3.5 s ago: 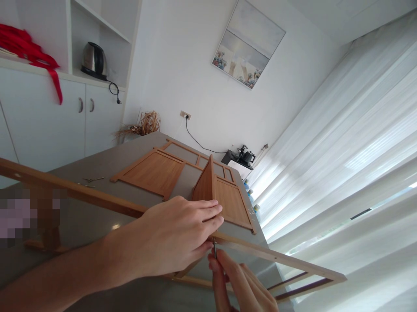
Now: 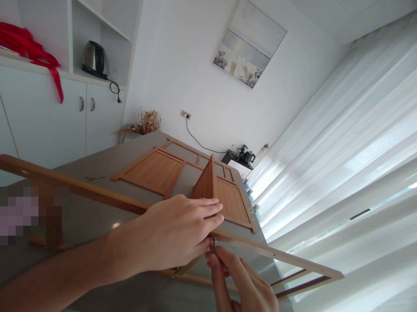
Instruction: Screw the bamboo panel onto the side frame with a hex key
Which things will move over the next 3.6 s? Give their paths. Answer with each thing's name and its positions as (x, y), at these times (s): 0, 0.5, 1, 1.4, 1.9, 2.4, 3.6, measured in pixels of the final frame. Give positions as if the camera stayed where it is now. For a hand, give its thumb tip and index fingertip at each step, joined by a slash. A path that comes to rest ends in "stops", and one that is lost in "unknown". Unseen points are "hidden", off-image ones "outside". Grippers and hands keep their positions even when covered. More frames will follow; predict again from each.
right hand: (221, 258)/(212, 253) (223, 260)/(215, 254) (226, 260)/(218, 251) (233, 258)/(221, 246) (221, 258)/(215, 253) (226, 259)/(218, 251) (235, 258)/(220, 246)

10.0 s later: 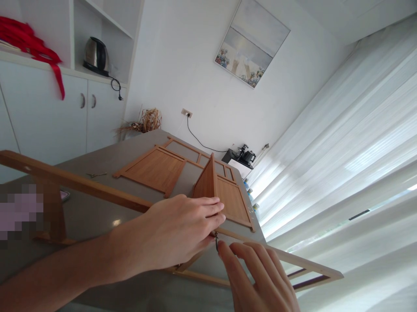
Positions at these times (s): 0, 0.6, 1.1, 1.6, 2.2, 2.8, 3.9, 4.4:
right hand: (241, 258)/(221, 247) (237, 255)/(222, 246) (235, 256)/(222, 248) (225, 256)/(218, 251) (219, 264)/(219, 249) (231, 259)/(221, 248) stops

